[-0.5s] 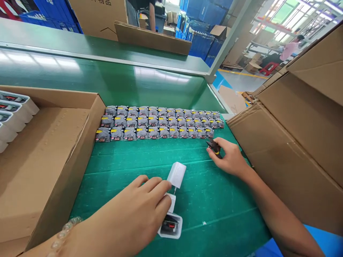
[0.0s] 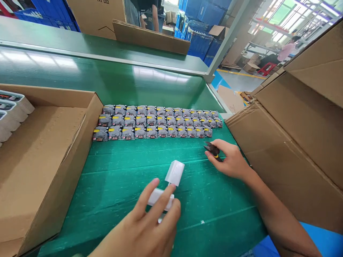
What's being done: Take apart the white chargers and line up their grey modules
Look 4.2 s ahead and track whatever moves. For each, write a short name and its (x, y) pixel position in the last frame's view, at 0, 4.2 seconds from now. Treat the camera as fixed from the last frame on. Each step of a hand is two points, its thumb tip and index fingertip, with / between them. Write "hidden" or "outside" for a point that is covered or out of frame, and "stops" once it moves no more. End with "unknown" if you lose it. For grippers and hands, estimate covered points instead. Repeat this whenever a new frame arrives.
black and yellow pliers: (213, 151) (239, 144)
left hand: (177, 233)/(175, 217) (161, 206)/(164, 183)
right hand: (209, 153)/(209, 151) (221, 140)/(227, 144)

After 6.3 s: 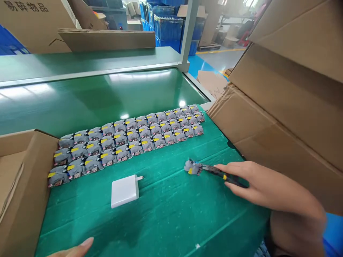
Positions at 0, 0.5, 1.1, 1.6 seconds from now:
black and yellow pliers: (215, 171) (209, 159) (216, 133) (211, 131)
white charger: (125, 191) (125, 191) (145, 200) (149, 203)
pair of white chargers: (127, 241) (120, 218) (133, 242) (144, 245)
grey module with yellow tape: (192, 168) (205, 164) hidden hidden
right hand: (227, 183)/(212, 169) (212, 167)/(206, 153) (212, 138)/(218, 132) (212, 135)/(213, 127)

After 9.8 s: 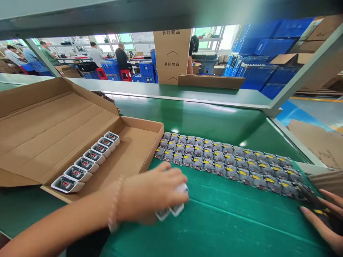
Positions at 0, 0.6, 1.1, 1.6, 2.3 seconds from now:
black and yellow pliers: hidden hidden (285, 218) (190, 228) (179, 224)
bunch of three white chargers: (173, 204) (188, 233) (163, 244) outside outside
left hand: (164, 209)/(181, 201) outside/(194, 231) outside/(173, 241) outside/(161, 221) outside/(164, 222)

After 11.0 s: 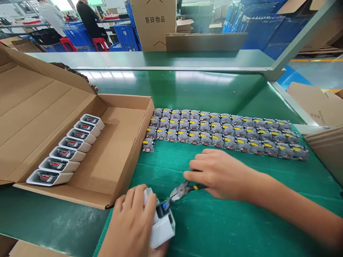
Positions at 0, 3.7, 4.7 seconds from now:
black and yellow pliers: (185, 189) (206, 181) (212, 192)
bunch of three white chargers: (160, 223) (162, 237) (156, 229)
grey module with yellow tape: (162, 209) (142, 162) (142, 162)
left hand: (160, 228)/(154, 208) (158, 224)/(163, 220) (163, 239)/(165, 221)
right hand: (198, 181)/(191, 179) (227, 195)/(205, 170) (221, 199)/(204, 185)

